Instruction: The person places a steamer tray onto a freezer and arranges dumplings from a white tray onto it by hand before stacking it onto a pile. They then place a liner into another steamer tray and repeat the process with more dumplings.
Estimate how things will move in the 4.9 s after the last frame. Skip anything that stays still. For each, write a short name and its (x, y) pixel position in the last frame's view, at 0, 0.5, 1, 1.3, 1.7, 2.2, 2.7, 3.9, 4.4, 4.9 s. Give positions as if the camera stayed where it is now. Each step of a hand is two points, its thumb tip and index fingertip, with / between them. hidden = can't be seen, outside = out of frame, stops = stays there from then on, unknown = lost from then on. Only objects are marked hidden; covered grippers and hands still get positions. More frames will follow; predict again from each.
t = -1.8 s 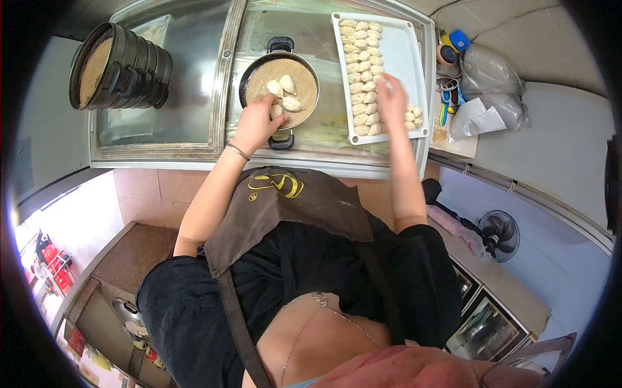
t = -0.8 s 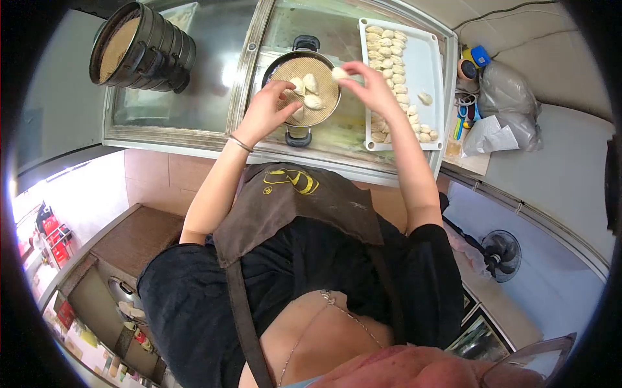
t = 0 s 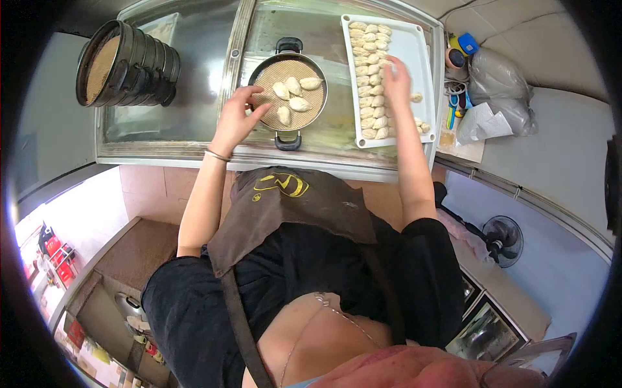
white pleated dumpling: (416, 97) (361, 71) (261, 98) stops
white pleated dumpling: (426, 127) (426, 127) (426, 127) (425, 127) (424, 126) (434, 116) (268, 68) (270, 74) (269, 75) (260, 78)
white pleated dumpling: hidden hidden hidden hidden hidden (416, 121) (416, 121) (401, 80) (286, 71) (278, 71)
left hand: (269, 106)/(261, 90) (257, 97)/(249, 80) (235, 107)/(226, 93) (230, 108)/(220, 95) (229, 105)/(219, 92) (230, 105)/(221, 92) (232, 106)/(224, 92) (270, 82)/(272, 65) (267, 81)/(269, 65) (106, 84)/(114, 78)
right hand: (386, 67)/(386, 59) (359, 79)/(365, 63) (299, 95)/(299, 77) (416, 112)/(422, 106) (422, 128)/(425, 117) (432, 110)/(434, 109) (263, 77)/(270, 61) (397, 86)/(404, 73) (293, 70)/(282, 70) (287, 65)/(278, 54)

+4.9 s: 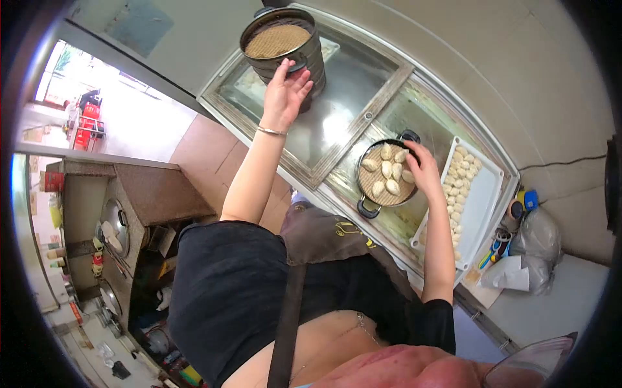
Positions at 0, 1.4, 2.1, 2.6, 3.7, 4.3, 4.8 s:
metal steamer tray with black handles: (279, 41) (393, 171) stops
round brown mesh liner: (278, 43) (387, 175) (389, 174) (395, 175) stops
white pleated dumpling: hidden hidden hidden hidden (425, 184) (392, 173) (392, 173)
left hand: (286, 62)/(292, 63) (358, 154)/(358, 154) (370, 152)/(365, 147) (368, 154)/(363, 144) (352, 149)/(355, 144) (378, 187)/(384, 172) (376, 197)/(382, 178)
right hand: (409, 156)/(407, 144) (423, 180)/(428, 173) (418, 167)/(428, 169) (435, 170)/(441, 167) (428, 192)/(433, 182) (454, 191)/(456, 183) (468, 226)/(467, 224)

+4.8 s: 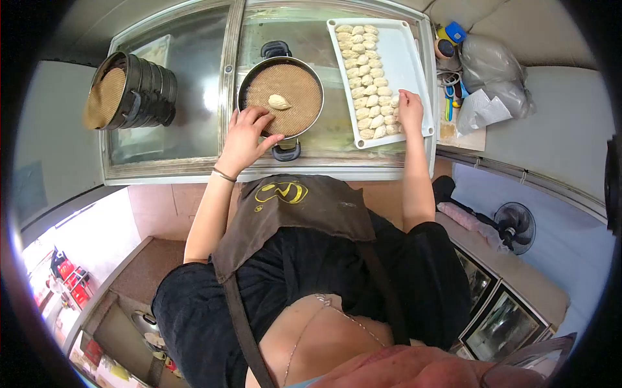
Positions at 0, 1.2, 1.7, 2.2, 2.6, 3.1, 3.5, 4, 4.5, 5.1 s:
white pleated dumpling: (279, 102) (279, 102) (279, 102) (279, 102) (269, 123) (275, 123) (278, 124) (274, 129) stops
white pleated dumpling: hidden (329, 87) (273, 84) (274, 90) (269, 96) (269, 96) (269, 96) (272, 96) (269, 99) (269, 101)
white pleated dumpling: hidden (338, 79) (285, 85) (286, 92) (282, 94) (282, 94) (282, 94) (282, 95) (280, 96) (286, 91)
white pleated dumpling: hidden (347, 65) (297, 73) (291, 80) (290, 83) (300, 111) (298, 116) stops
left hand: (279, 137)/(270, 116) (286, 119)/(272, 91) (275, 90)/(270, 83) (282, 109)/(265, 85) (273, 130)/(261, 118) (281, 130)/(276, 115) (278, 128)/(274, 117) (278, 102)/(269, 84) (278, 104)/(266, 94) (277, 103)/(266, 93)
right hand: (402, 93)/(400, 91) (349, 68)/(347, 59) (288, 81)/(292, 69) (287, 84)/(293, 73) (288, 87)/(292, 77) (299, 115)/(296, 99) (299, 120)/(297, 104) (284, 103)/(277, 85) (285, 106)/(274, 92) (288, 100)/(281, 84)

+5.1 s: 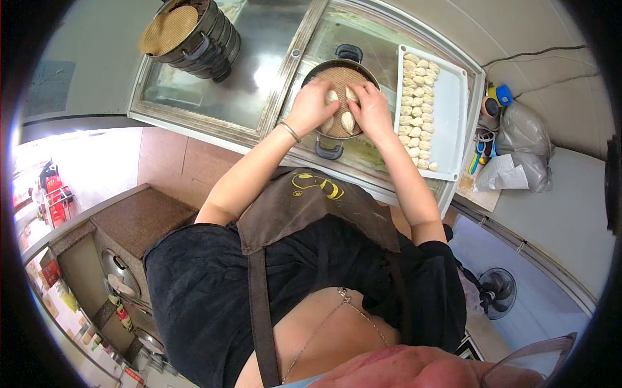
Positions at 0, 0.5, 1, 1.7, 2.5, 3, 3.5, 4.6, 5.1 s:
white pleated dumpling: hidden hidden hidden hidden hidden (424, 134) (399, 110) (321, 99) (320, 98)
white pleated dumpling: hidden hidden hidden hidden (429, 128) (430, 127) (411, 101) (365, 99) (368, 99)
left hand: (338, 102)/(330, 89) (338, 111)/(336, 89) (336, 124)/(334, 109) (340, 119)/(335, 102) (327, 110)/(322, 94) (326, 110)/(322, 94) (363, 124)/(358, 102) (317, 103)/(321, 93) (320, 108)/(322, 87)
right hand: (349, 103)/(348, 86) (353, 102)/(354, 87) (347, 127)/(353, 113) (435, 128)/(437, 124) (431, 122)/(434, 128) (424, 130)/(432, 125) (407, 108)/(415, 101) (367, 110)/(369, 92) (434, 99)/(442, 92)

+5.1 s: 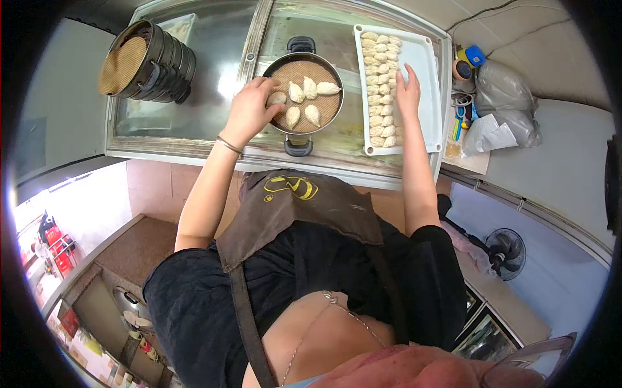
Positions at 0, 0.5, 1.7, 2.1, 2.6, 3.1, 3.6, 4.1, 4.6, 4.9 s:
white pleated dumpling: hidden hidden (397, 94) (397, 94) (396, 94) (408, 87) (295, 76) (286, 72) (283, 82) (278, 83)
white pleated dumpling: hidden hidden (396, 84) (396, 84) (399, 84) (410, 76) (311, 57) (302, 66) stops
left hand: (279, 107)/(276, 86) (275, 102)/(269, 82) (273, 98)/(269, 80) (273, 99)/(268, 80) (275, 99)/(270, 79) (280, 98)/(274, 82) (293, 82)/(294, 73) (277, 85)/(279, 75) (277, 87)/(277, 80) (262, 81)/(265, 62)
right hand: (398, 73)/(407, 64) (397, 81)/(403, 76) (400, 76)/(404, 85) (396, 78)/(397, 87) (392, 83)/(398, 81) (412, 78)/(413, 75) (310, 63)/(315, 51) (303, 72)/(304, 55) (303, 68)/(304, 60) (307, 67)/(310, 65)

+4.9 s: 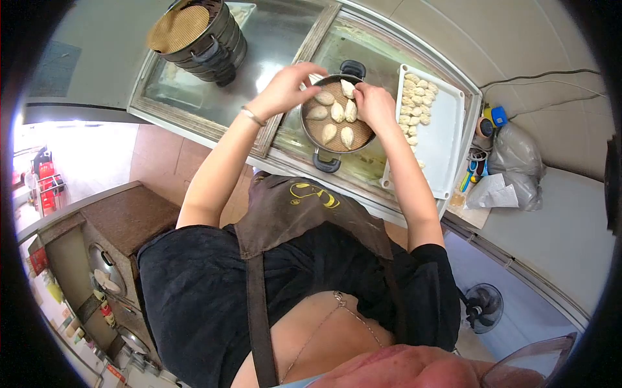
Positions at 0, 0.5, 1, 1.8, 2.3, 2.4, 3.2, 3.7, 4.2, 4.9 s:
metal steamer tray with black handles: (194, 29) (194, 29) (186, 26) (341, 103) (345, 110) stops
round brown mesh liner: (179, 29) (179, 29) (173, 27) (331, 93) (333, 102) (334, 103) (339, 107) (346, 111) stops
left hand: (317, 93)/(325, 76) (229, 74)/(230, 69) (190, 46)/(196, 46) (321, 155)/(327, 151) (304, 106)/(301, 93) (306, 108)/(303, 94) (307, 113)/(301, 98) (294, 115)/(293, 104) (285, 105)/(285, 97) (280, 100)/(282, 94)
right hand: (356, 91)/(359, 91) (351, 94)/(354, 90) (360, 96)/(365, 89) (378, 111)/(384, 98) (378, 118)/(384, 107) (379, 117)/(386, 108) (364, 117)/(383, 81) (431, 127)/(436, 123) (431, 108)/(431, 106) (430, 103)/(432, 110)

